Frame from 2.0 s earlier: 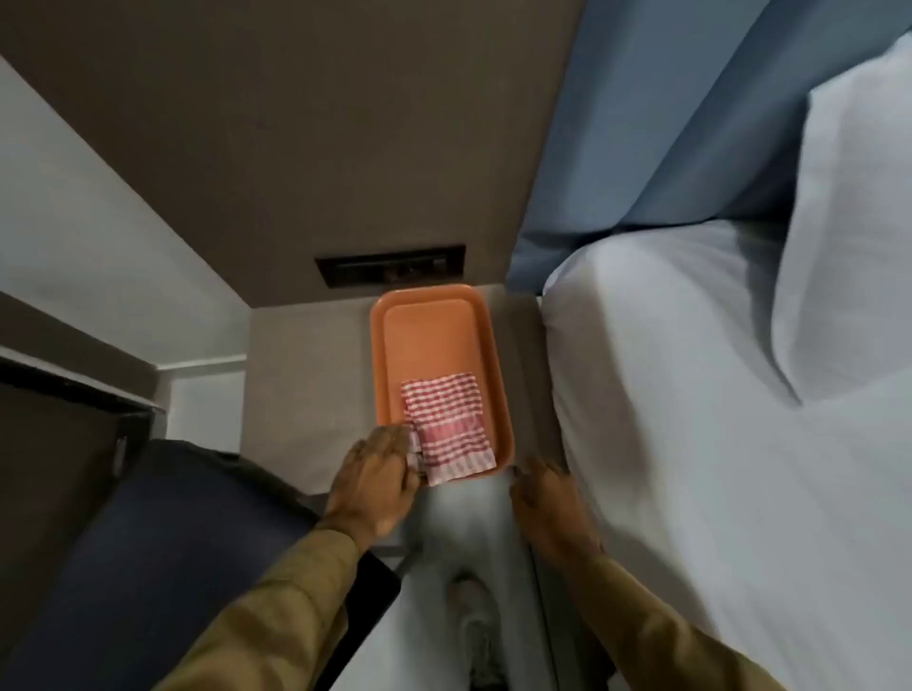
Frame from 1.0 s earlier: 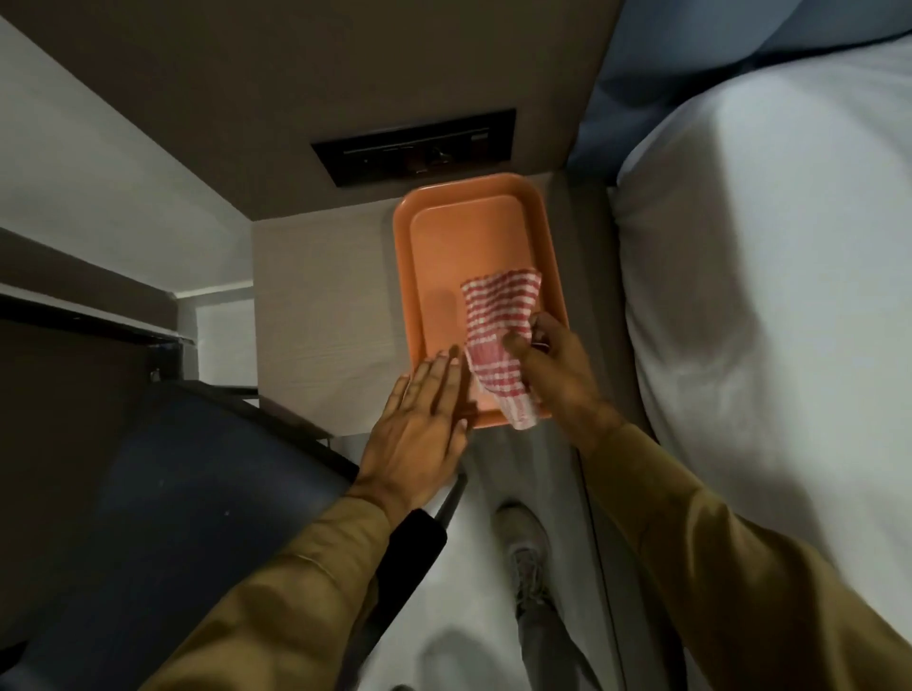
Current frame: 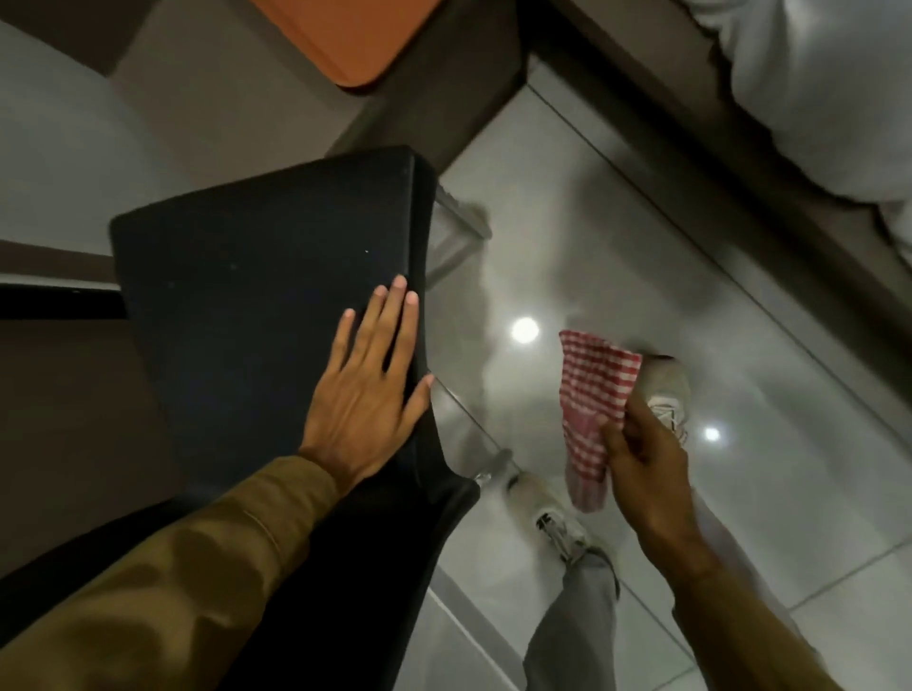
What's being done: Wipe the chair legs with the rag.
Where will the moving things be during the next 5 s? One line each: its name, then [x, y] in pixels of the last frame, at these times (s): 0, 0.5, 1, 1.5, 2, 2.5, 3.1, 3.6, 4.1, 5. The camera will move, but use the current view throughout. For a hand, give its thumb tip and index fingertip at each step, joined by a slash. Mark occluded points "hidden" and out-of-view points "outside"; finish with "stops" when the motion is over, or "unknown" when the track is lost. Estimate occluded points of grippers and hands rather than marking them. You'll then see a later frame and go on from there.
red and white checkered rag: [593, 409] [497, 494] [473, 473] [478, 471] [489, 466] [482, 471] [481, 470] [496, 462] stops
left hand: [429, 369]/[404, 294] [452, 376]/[411, 317] [454, 372]/[412, 315] [454, 372]/[417, 315] [453, 370]/[412, 315] [455, 369]/[411, 314] [454, 370]/[412, 316] [456, 372]/[413, 319] [461, 369]/[410, 316] [455, 370]/[418, 315]
right hand: [607, 415]/[596, 391] [510, 506]/[490, 485] [483, 502]/[481, 483] [495, 501]/[489, 466] [502, 478]/[494, 471] [488, 492]/[484, 473] [485, 503]/[488, 474] [509, 470]/[515, 459] [507, 471]/[501, 464] [500, 479]/[491, 474]

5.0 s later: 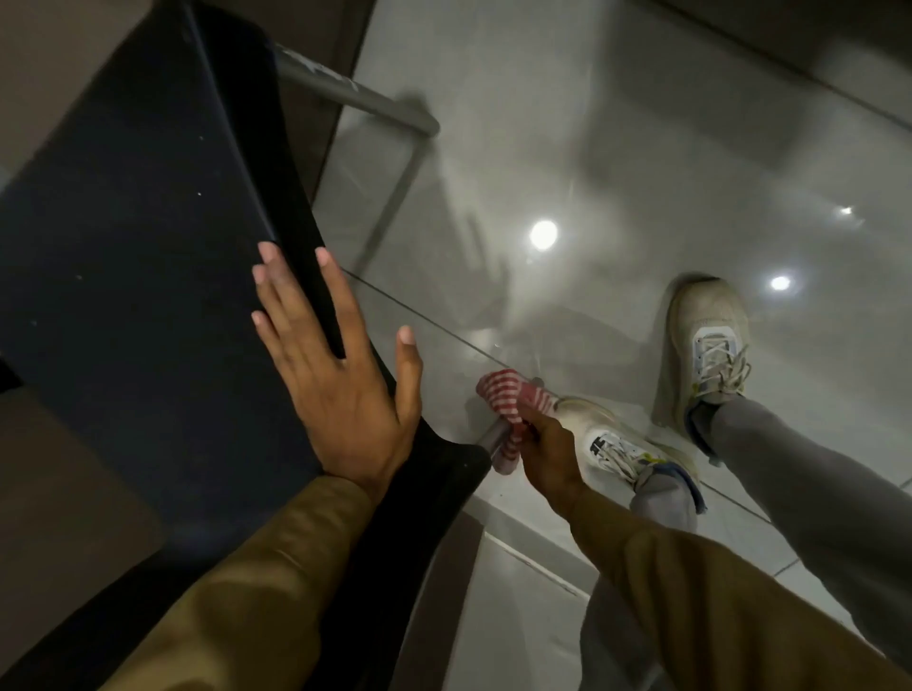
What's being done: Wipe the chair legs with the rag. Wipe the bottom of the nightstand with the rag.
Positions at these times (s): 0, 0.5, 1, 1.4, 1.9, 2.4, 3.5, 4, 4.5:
red and white checkered rag: [509, 406] [503, 391] [511, 113] outside [338, 49] [305, 55] [389, 76] [314, 54] [322, 25]
left hand: [394, 318]/[312, 258] [345, 288]/[254, 212] outside outside outside outside outside outside outside
right hand: [524, 422]/[511, 418] [535, 403]/[520, 382] [538, 128]/[528, 100] [289, 47]/[267, 8] [371, 52]/[371, 75] [354, 85]/[332, 57] [392, 72]/[392, 85] [339, 89]/[321, 72] [328, 46]/[319, 45]

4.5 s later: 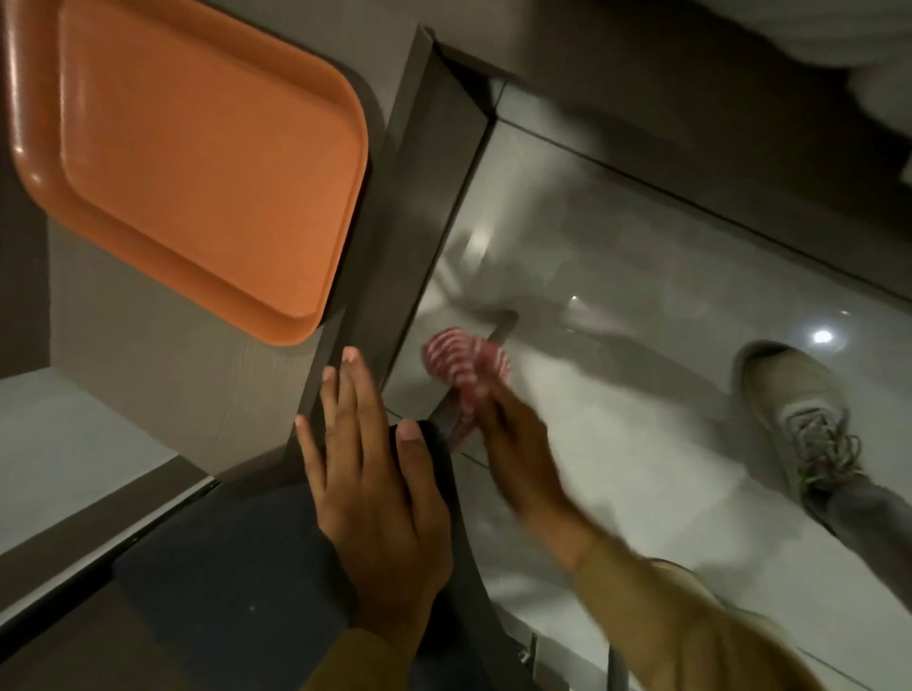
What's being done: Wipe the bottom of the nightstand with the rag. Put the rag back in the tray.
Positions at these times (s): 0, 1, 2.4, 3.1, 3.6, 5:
red and white checkered rag: [465, 365] [440, 389] [440, 412] [203, 282] [190, 199] [252, 203]
left hand: [392, 424]/[355, 361] [392, 420]/[347, 360] [370, 421]/[351, 364] [196, 322]/[204, 280] [224, 194]/[143, 242] [291, 243]/[236, 223]
right hand: [475, 393]/[459, 375] [460, 428]/[433, 400] [460, 405]/[444, 411] [136, 172]/[98, 128] [207, 177]/[135, 49] [314, 275]/[255, 119]

